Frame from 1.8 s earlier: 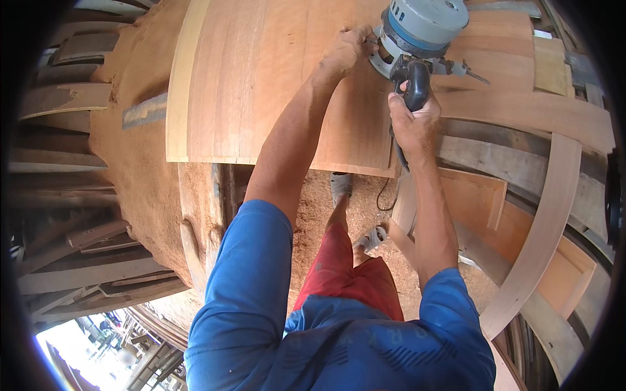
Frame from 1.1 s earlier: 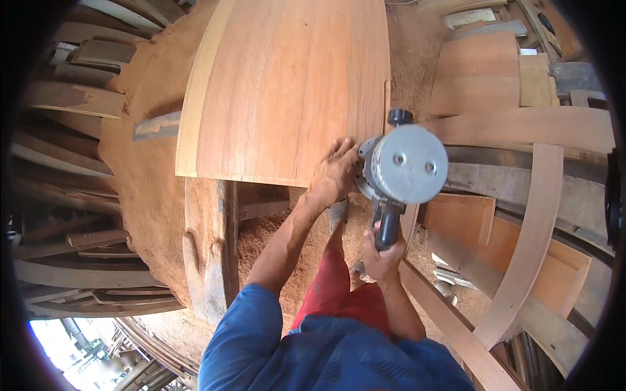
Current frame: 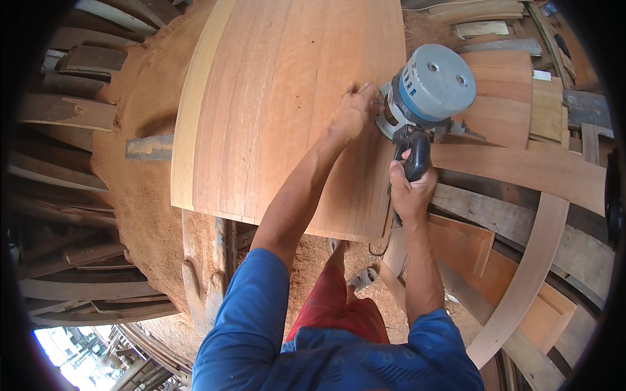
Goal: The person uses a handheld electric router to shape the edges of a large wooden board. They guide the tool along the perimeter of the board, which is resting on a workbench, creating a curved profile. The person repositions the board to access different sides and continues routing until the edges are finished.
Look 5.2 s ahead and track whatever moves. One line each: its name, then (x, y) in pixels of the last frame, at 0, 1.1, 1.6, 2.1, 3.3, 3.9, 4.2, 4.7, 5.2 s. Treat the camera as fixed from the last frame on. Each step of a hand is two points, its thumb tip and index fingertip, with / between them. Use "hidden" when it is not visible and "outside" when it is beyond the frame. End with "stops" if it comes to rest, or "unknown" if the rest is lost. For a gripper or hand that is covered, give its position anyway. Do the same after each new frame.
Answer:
grey and blue electric router: (425, 98) (422, 61) (421, 45) (417, 30) (412, 2) outside outside outside outside
left hand: (378, 109)/(377, 99) (365, 114)/(341, 86) unknown
right hand: (396, 164)/(402, 157) (401, 121)/(405, 115) (403, 100)/(408, 95) (400, 79)/(405, 72) (398, 45)/(402, 42) (398, 29)/(402, 29) (398, 22)/(401, 22) (398, 16)/(401, 15) (398, 9)/(401, 9)

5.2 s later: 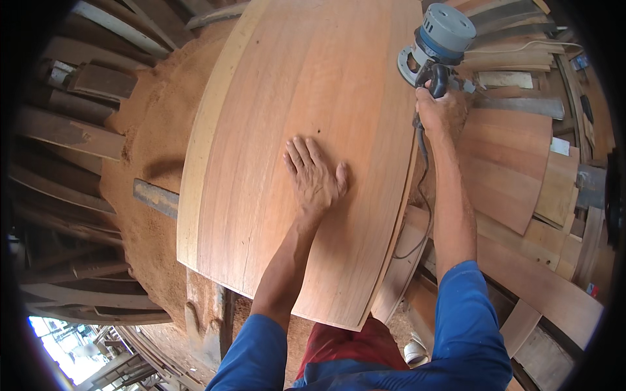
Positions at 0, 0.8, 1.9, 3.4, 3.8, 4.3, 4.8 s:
grey and blue electric router: (439, 45) (440, 32) (438, 17) (434, 9) stops
right hand: (421, 91)/(425, 88) (423, 73)/(427, 72) (422, 54)/(423, 53) (421, 41)/(424, 42) (421, 37)/(424, 36) stops

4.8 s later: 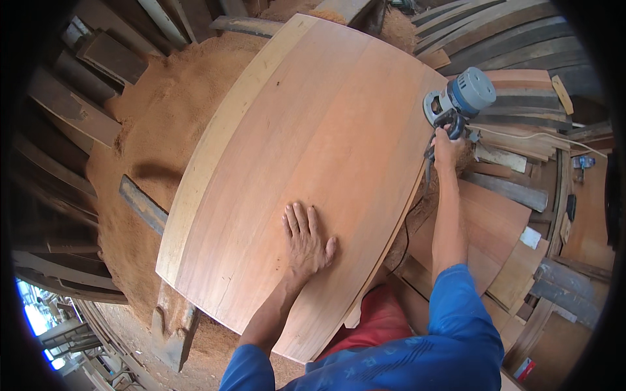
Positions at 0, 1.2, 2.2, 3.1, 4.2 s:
grey and blue electric router: (461, 100) (462, 101) (463, 86) (461, 81) (463, 70)
left hand: (334, 238)/(307, 210) (426, 104)/(428, 98) (430, 90)/(430, 83) (433, 83)/(433, 76) (434, 74)/(433, 68)
right hand: (439, 129)/(443, 128) (438, 137)/(445, 132) (442, 118)/(447, 114) (446, 107)/(451, 105) (448, 95)/(451, 93)

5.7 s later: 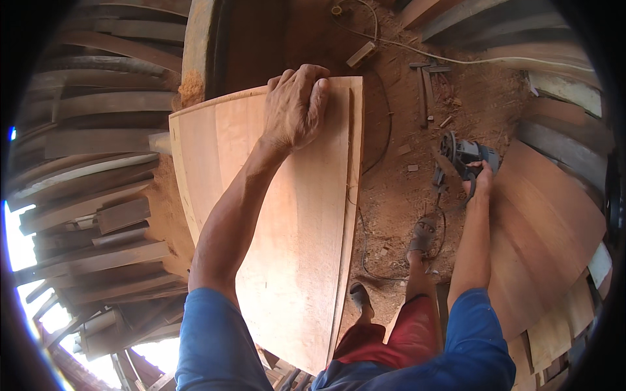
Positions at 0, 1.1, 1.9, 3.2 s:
grey and blue electric router: (468, 159) (464, 182) stops
left hand: (325, 81)/(326, 75) (307, 80)/(282, 59) (318, 173)/(281, 151) (321, 172)/(288, 146)
right hand: (483, 161)/(480, 164) (416, 188)/(425, 176) (365, 130)/(374, 133) (365, 260)/(372, 240)

